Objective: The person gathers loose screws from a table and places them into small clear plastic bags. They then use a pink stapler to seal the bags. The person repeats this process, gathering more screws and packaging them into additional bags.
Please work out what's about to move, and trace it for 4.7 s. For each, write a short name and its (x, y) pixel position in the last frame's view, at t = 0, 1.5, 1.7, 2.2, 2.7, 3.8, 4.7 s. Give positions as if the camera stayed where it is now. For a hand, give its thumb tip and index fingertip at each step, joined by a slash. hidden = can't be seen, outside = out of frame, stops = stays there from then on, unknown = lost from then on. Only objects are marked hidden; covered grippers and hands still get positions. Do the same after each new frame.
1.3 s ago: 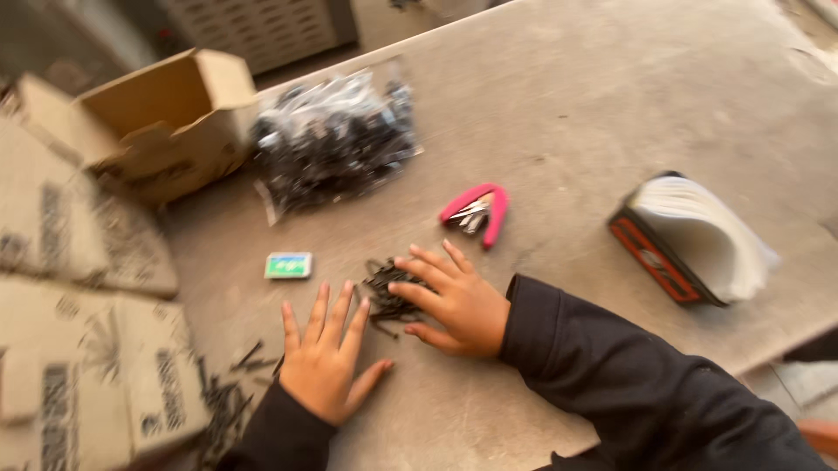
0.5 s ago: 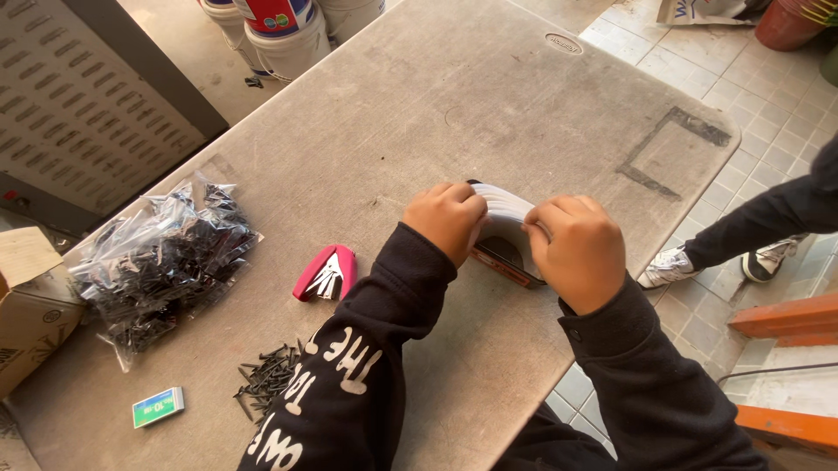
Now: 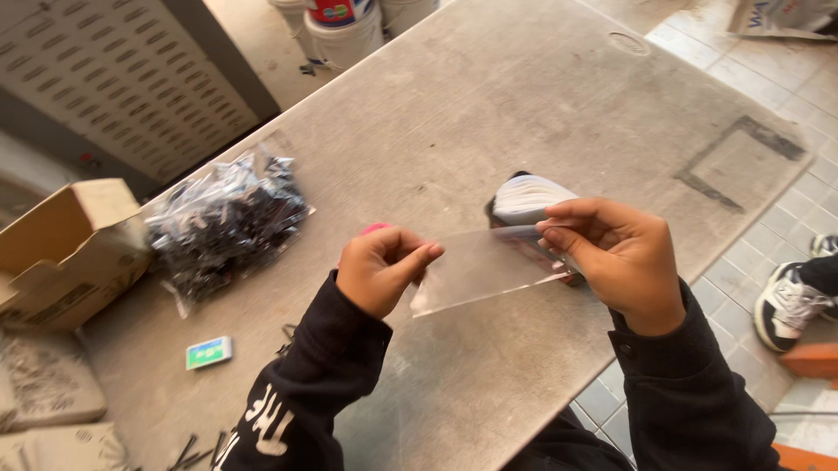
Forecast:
small clear plastic bag: (484, 268) (447, 270) (456, 275) (456, 270) (448, 269) (433, 256) (410, 278)
left hand: (441, 248)/(432, 260) (446, 284)/(439, 294) (439, 278)/(448, 290) (429, 268)/(448, 248) (429, 263)/(417, 246) (390, 260)/(380, 239) (436, 297)/(406, 254)
right hand: (550, 229)/(548, 208) (465, 268)/(468, 252) (469, 269)/(473, 250) (463, 286)/(457, 282) (458, 281)/(453, 263) (465, 278)/(466, 230) (462, 267)/(467, 269)

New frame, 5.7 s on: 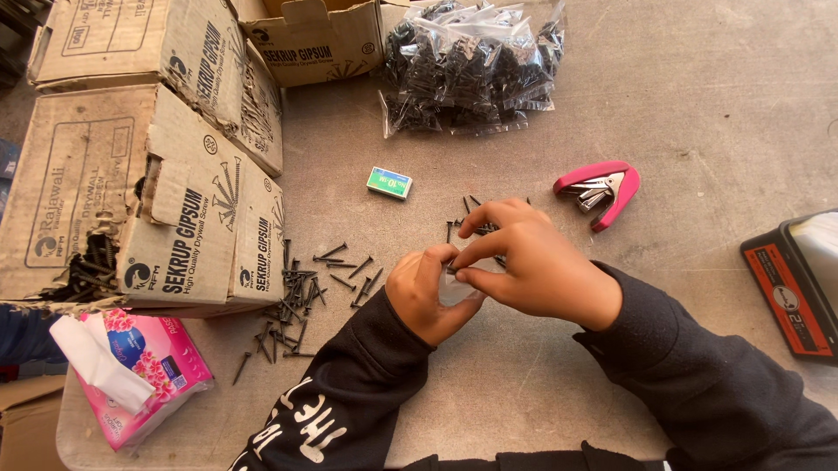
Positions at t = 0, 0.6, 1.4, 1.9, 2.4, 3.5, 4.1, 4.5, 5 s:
small clear plastic bag: (452, 277) (459, 271) (459, 275) (439, 252) (453, 261) (456, 261) (465, 272) (474, 270) (472, 269)
left hand: (479, 283)/(456, 262) (477, 284)/(459, 240) (455, 290)/(459, 277) (434, 264)/(433, 267) (451, 275)/(452, 255) (470, 290)/(459, 237) (474, 298)/(472, 236) (479, 292)/(485, 257) (485, 290)/(479, 285)
right hand: (463, 274)/(459, 272) (491, 270)/(506, 274) (474, 279)/(464, 265) (466, 229)/(463, 224) (494, 252)/(492, 242) (477, 271)/(491, 267) (476, 282)/(489, 269) (483, 278)/(495, 272) (494, 259)/(489, 264)

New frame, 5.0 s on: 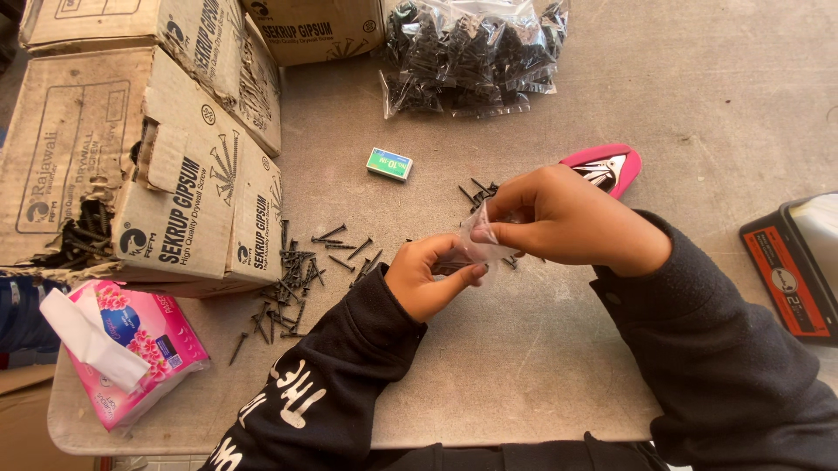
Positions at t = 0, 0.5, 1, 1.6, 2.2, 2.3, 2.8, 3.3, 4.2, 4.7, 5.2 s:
small clear plastic bag: (471, 246) (468, 241) (424, 230) (441, 241) (448, 242) (448, 243) (445, 259) (457, 263) (460, 252) (452, 250) (444, 236)
left hand: (484, 269)/(478, 264) (489, 276)/(488, 251) (466, 237)/(449, 213) (474, 255)/(459, 215) (479, 261)/(465, 225) (480, 260)/(465, 225) (475, 268)/(470, 250) (489, 286)/(475, 229) (476, 274)/(474, 223) (478, 265)/(470, 226) (462, 251)/(453, 212)
right hand: (494, 234)/(489, 239) (492, 234)/(495, 237) (508, 254)/(525, 248) (508, 259)/(517, 245) (512, 212)/(515, 209) (490, 217)/(483, 210) (463, 253)/(461, 247) (477, 247)/(472, 256) (498, 249)/(510, 252) (471, 242)/(468, 237) (504, 214)/(503, 206)

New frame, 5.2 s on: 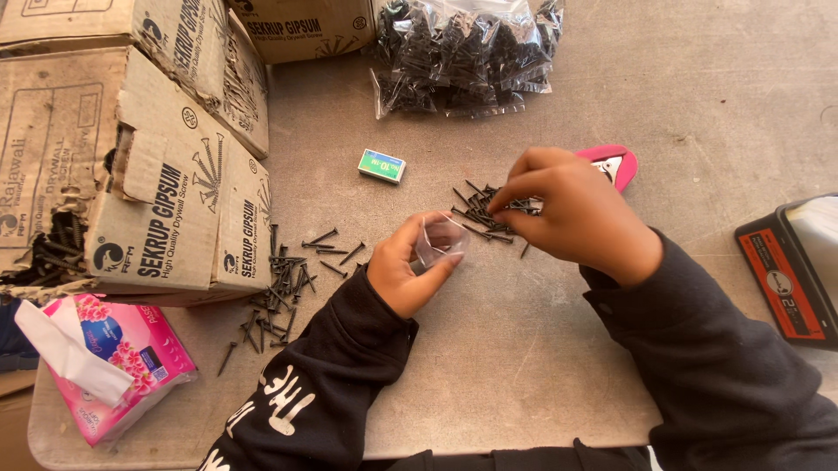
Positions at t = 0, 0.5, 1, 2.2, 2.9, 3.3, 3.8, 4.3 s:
small clear plastic bag: (440, 242) (440, 243) (438, 249) (449, 255) (447, 238) (452, 242) (448, 259) (453, 240)
pinch of black screws: hidden hidden hidden hidden (482, 213) (486, 179) hidden hidden
left hand: (459, 257)/(450, 217) (459, 257)/(447, 216) (461, 261)/(450, 225) (469, 271)/(459, 218) (464, 258)/(445, 218) (468, 256)/(455, 219) (482, 268)/(467, 230) (463, 250)/(458, 219)
right hand: (502, 220)/(500, 211) (493, 241)/(498, 235) (453, 238)/(455, 232) (485, 226)/(488, 211) (490, 221)/(495, 211) (487, 191)/(490, 185) (462, 266)/(466, 254) (495, 219)/(496, 199)

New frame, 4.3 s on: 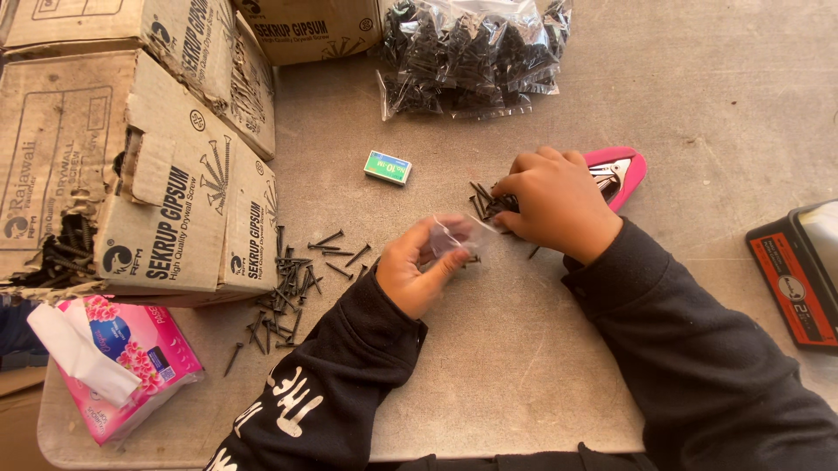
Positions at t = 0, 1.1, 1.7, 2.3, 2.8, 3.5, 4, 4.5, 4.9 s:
small clear plastic bag: (460, 242) (463, 251) (465, 249) (465, 270) (486, 252) (458, 237) (460, 238) (458, 253) (473, 234)
pinch of black screws: hidden hidden hidden hidden hidden (480, 209) (486, 184) hidden hidden
left hand: (470, 253)/(465, 222) (477, 262)/(470, 230) (474, 262)/(467, 230) (495, 291)/(480, 225) (484, 277)/(479, 257) (470, 255)/(459, 238) (473, 250)/(464, 217) (478, 260)/(475, 220) (481, 274)/(475, 220)
right hand: (502, 221)/(503, 200) (527, 219)/(529, 208) (495, 214)/(489, 199) (494, 278)/(484, 262) (490, 253)/(482, 241) (474, 226)/(489, 210) (488, 199)/(486, 194) (477, 256)/(474, 256) (492, 247)/(487, 235)

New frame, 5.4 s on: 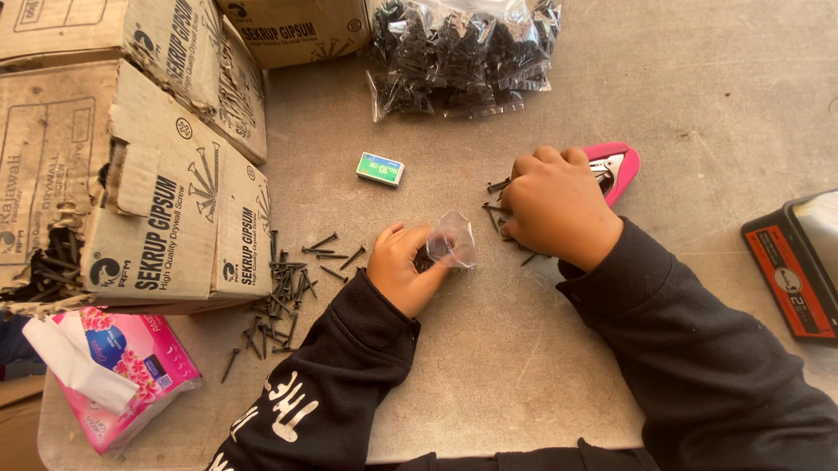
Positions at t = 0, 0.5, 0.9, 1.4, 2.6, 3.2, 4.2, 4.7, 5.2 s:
small clear plastic bag: (449, 245) (453, 245) (450, 255) (458, 266) (452, 244) (451, 247) (454, 266) (455, 251) (454, 250)
pinch of black screws: (495, 208) (484, 188) (461, 233) hidden hidden hidden hidden hidden hidden
left hand: (466, 255)/(451, 239) (473, 262)/(458, 238) (474, 265)/(459, 248) (478, 275)/(468, 238) (471, 256)/(456, 229) (470, 256)/(455, 230) (480, 276)/(466, 236) (471, 265)/(455, 230) (470, 257)/(459, 232)
right hand: (509, 229)/(518, 212) (491, 199)/(487, 193) (468, 237)/(472, 236) (463, 270)/(470, 260) (514, 200)/(520, 192) (523, 200)/(529, 194) (467, 265)/(472, 261) (522, 223)/(535, 220) (533, 206)/(543, 202)

